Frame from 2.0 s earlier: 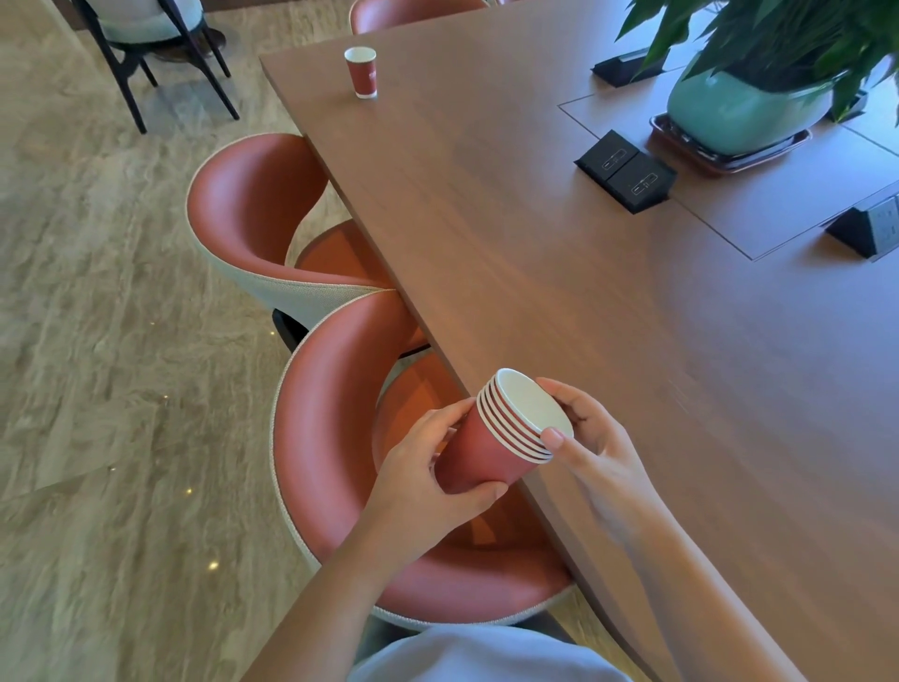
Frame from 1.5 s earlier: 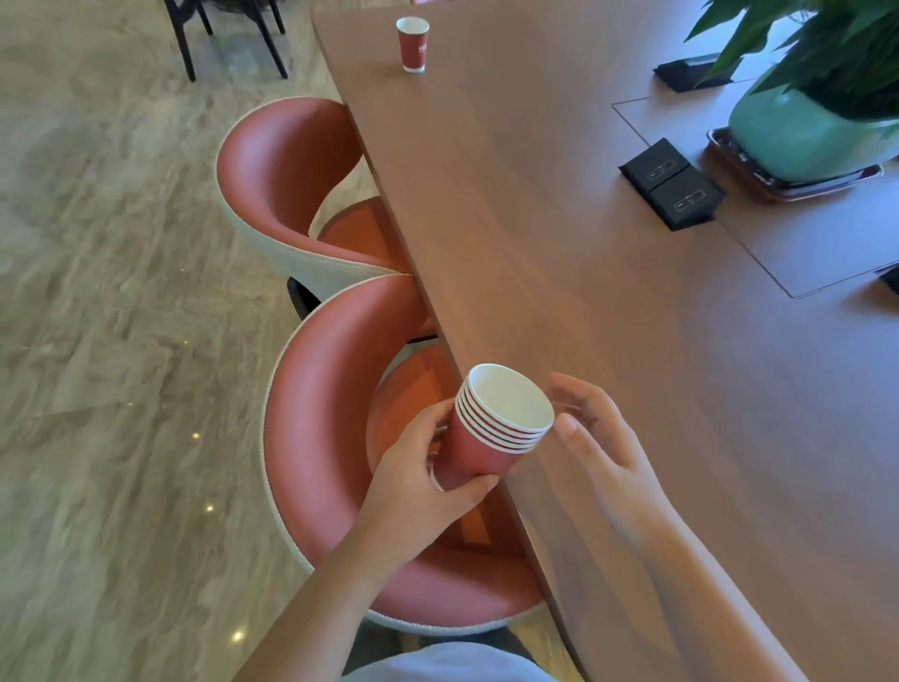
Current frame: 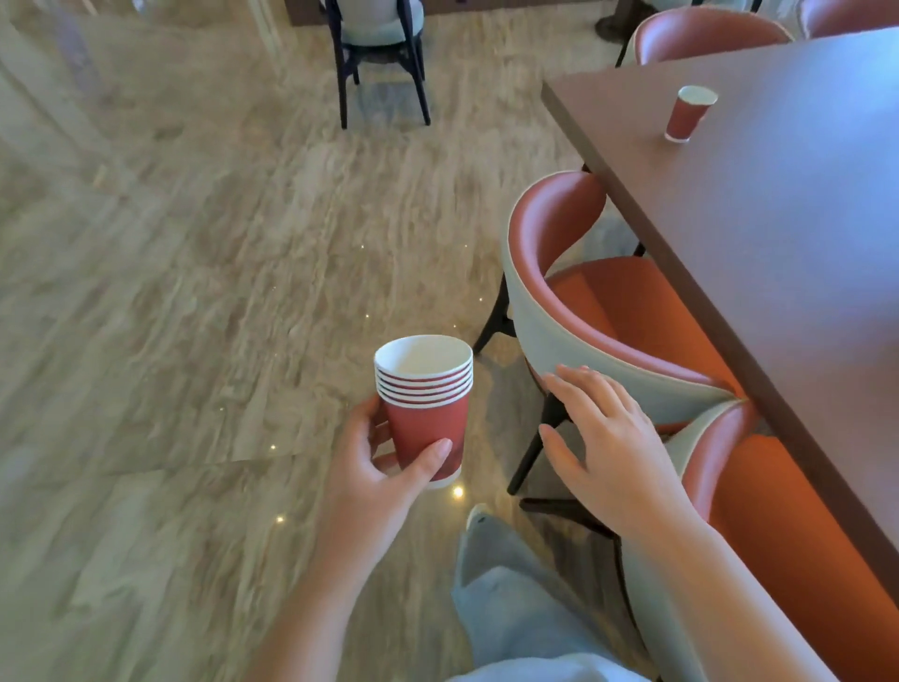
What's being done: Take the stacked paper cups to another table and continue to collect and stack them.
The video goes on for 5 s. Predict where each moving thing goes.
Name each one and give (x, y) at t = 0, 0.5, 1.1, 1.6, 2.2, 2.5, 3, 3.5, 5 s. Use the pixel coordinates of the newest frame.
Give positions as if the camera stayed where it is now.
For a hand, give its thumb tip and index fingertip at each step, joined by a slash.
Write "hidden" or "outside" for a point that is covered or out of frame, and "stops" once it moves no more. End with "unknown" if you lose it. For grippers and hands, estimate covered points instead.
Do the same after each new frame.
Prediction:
stack of red paper cups: (426, 409) (444, 160) (373, 28) outside outside outside (680, 0) (678, 9) (671, 19)
red paper cup: (688, 114) (688, 114) (688, 114) (688, 114) (688, 114) (688, 114) (691, 113) (691, 127) (716, 65)
left hand: (447, 452)/(404, 397) (456, 174)/(432, 161) (378, 44)/(369, 28) outside outside outside (664, 3)/(684, 1) (662, 16)/(682, 6) (651, 35)/(676, 6)
right hand: (543, 428)/(544, 378) (542, 201)/(551, 181) (439, 56)/(450, 37) outside (654, 29)/(680, 29) (665, 50)/(697, 49) (676, 75)/(722, 84) (681, 91)/(727, 98) (724, 38)/(720, 30)

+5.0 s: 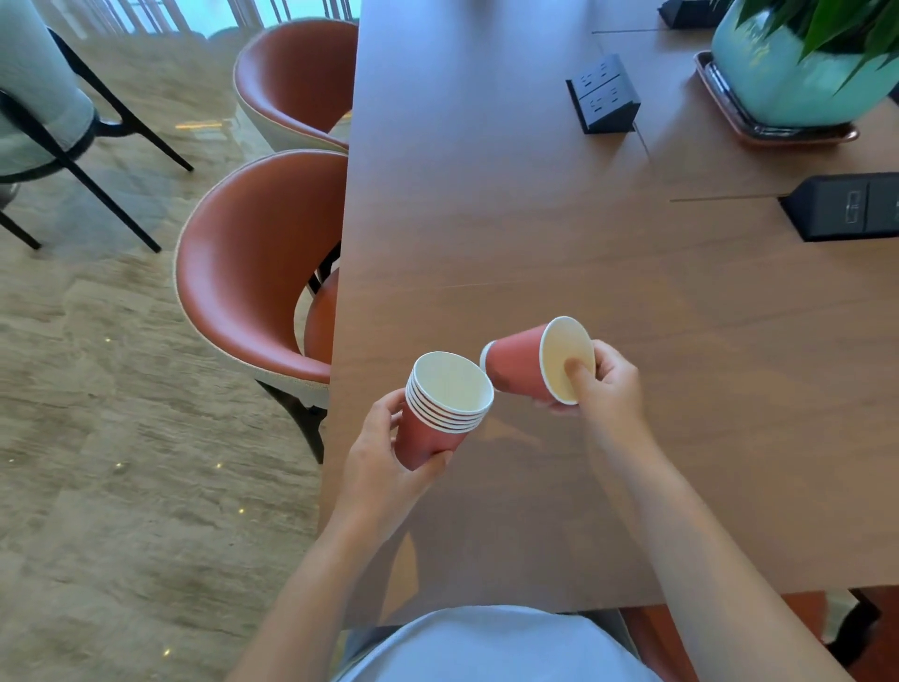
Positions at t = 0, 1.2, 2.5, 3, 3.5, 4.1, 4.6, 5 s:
stack of red paper cups: (440, 409) (134, 680) outside outside outside outside outside outside
red paper cup: (538, 361) (205, 578) hidden hidden hidden hidden hidden hidden
left hand: (451, 457)/(419, 392) outside outside outside outside outside outside outside
right hand: (572, 365)/(555, 364) (168, 578)/(160, 576) outside outside outside outside outside outside

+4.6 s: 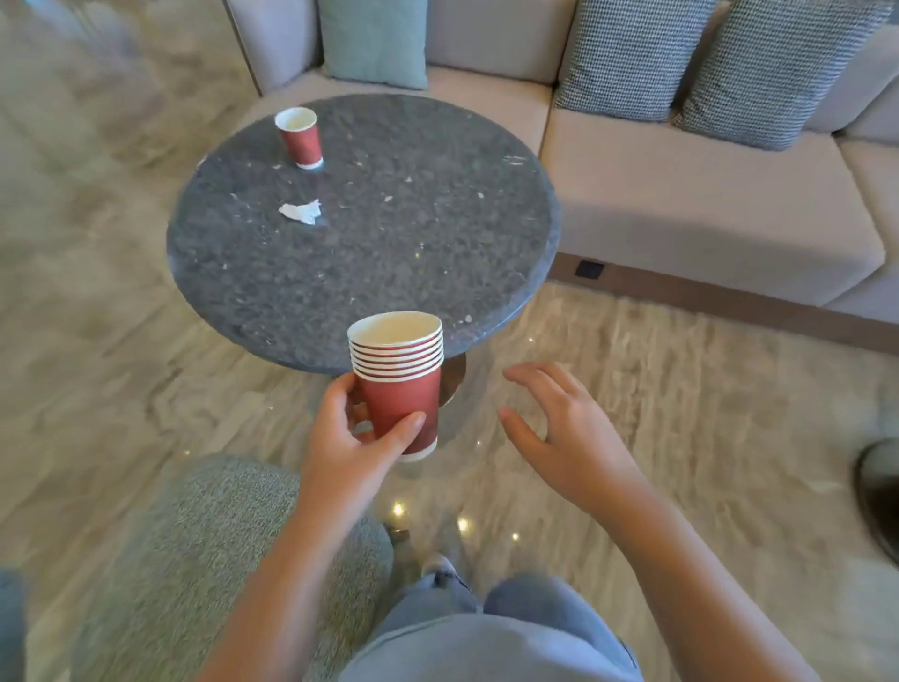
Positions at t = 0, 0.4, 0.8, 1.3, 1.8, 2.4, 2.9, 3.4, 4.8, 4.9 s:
stack of red paper cups: (399, 382) (362, 285) (331, 190) (267, 173) (238, 155) (234, 142) (241, 149) (255, 172) (309, 175) (308, 178)
red paper cup: (301, 138) (301, 138) (301, 138) (301, 138) (301, 138) (304, 135) (312, 128) (317, 127) (329, 160) (328, 164)
left hand: (418, 420)/(380, 375) (381, 309)/(341, 282) (356, 205)/(308, 187) (286, 182)/(244, 170) (253, 164)/(220, 149) (244, 142)/(228, 147) (254, 156)/(226, 147) (262, 195)/(237, 162) (321, 205)/(300, 167) (321, 207)/(300, 170)
right hand: (499, 407)/(501, 367) (441, 268)/(438, 245) (406, 172)/(402, 156) (334, 147)/(340, 129) (291, 122)/(330, 98) (281, 132)/(308, 105) (291, 120)/(319, 97) (317, 93)/(335, 102) (310, 142)/(317, 147) (313, 145)/(316, 149)

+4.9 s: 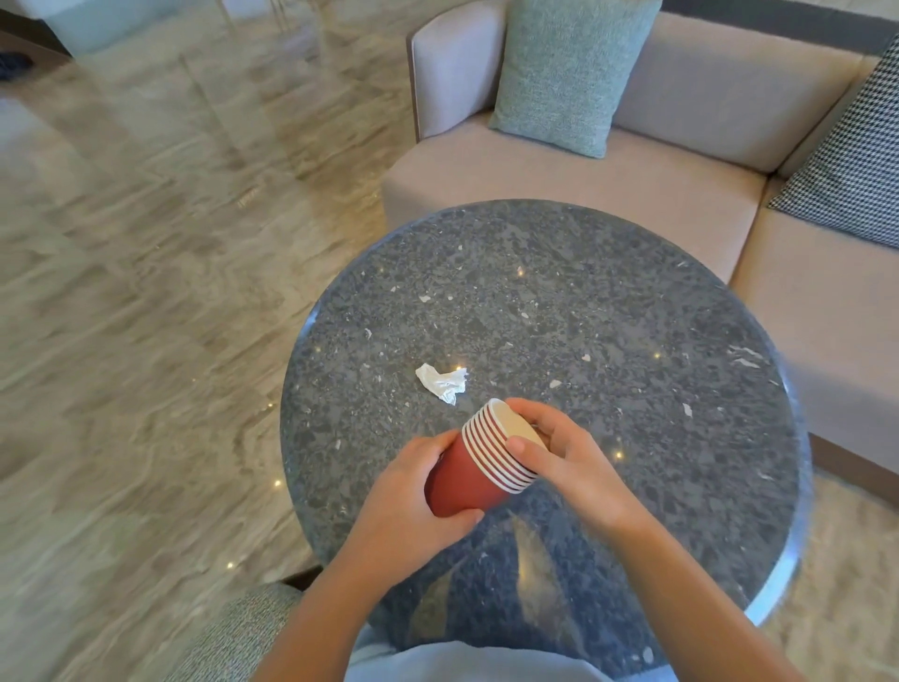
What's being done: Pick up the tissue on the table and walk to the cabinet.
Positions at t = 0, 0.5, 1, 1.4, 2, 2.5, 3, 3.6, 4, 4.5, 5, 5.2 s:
stack of red paper cups: (480, 460) (458, 410) (310, 306) (304, 309) (308, 310) (242, 319) (42, 312) outside outside outside outside outside
crumpled white tissue: (442, 382) (442, 382) (442, 382) (441, 377) (431, 390) (379, 376) (160, 312) outside outside outside outside outside
left hand: (487, 507)/(469, 426) (454, 457)/(452, 386) (307, 340)/(303, 293) (299, 345)/(291, 298) (302, 342)/(301, 298) (246, 353)/(232, 311) (46, 333)/(32, 310) outside outside outside outside outside
right hand: (505, 440)/(499, 400) (494, 397)/(501, 369) (427, 373)/(442, 366) (424, 371)/(462, 368) (434, 391)/(438, 391) (386, 379)/(382, 374) (166, 308)/(168, 307) outside outside outside outside outside

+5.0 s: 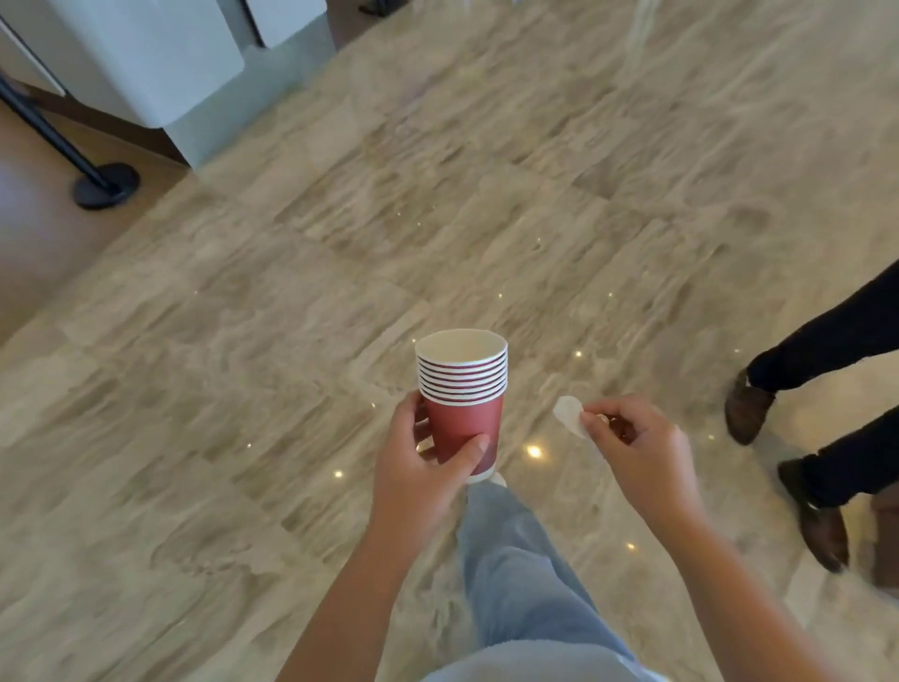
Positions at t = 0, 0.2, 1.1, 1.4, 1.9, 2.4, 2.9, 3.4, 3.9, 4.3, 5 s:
stack of red paper cups: (462, 402) (496, 229) outside outside outside outside outside outside outside outside outside
crumpled white tissue: (570, 413) (585, 244) outside outside outside outside outside outside outside outside outside
left hand: (487, 440)/(447, 389) (511, 252)/(479, 224) outside outside outside outside outside outside outside outside outside
right hand: (582, 415)/(580, 412) (596, 249)/(595, 241) outside outside outside outside outside outside outside outside outside

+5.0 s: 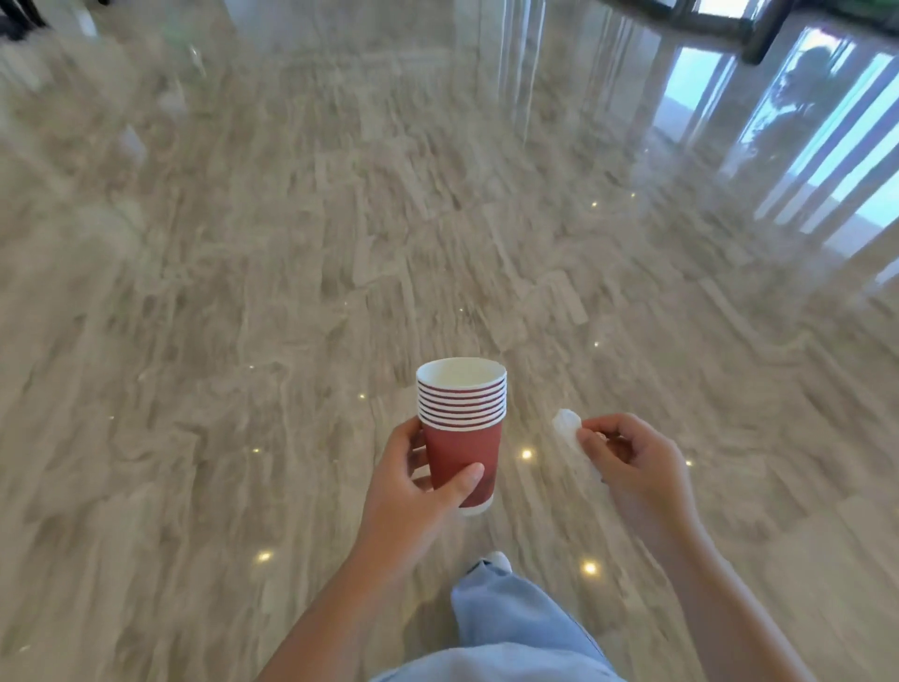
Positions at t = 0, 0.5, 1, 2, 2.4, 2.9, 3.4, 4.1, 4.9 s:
stack of red paper cups: (462, 432) (413, 150) (435, 18) outside outside outside outside outside outside
crumpled white tissue: (567, 425) (475, 131) (473, 20) outside outside outside outside outside outside
left hand: (480, 467)/(444, 417) (423, 168)/(406, 148) (439, 22)/(429, 22) outside outside outside outside outside outside
right hand: (575, 430)/(575, 429) (481, 141)/(478, 129) (477, 27)/(474, 18) outside outside outside outside outside outside

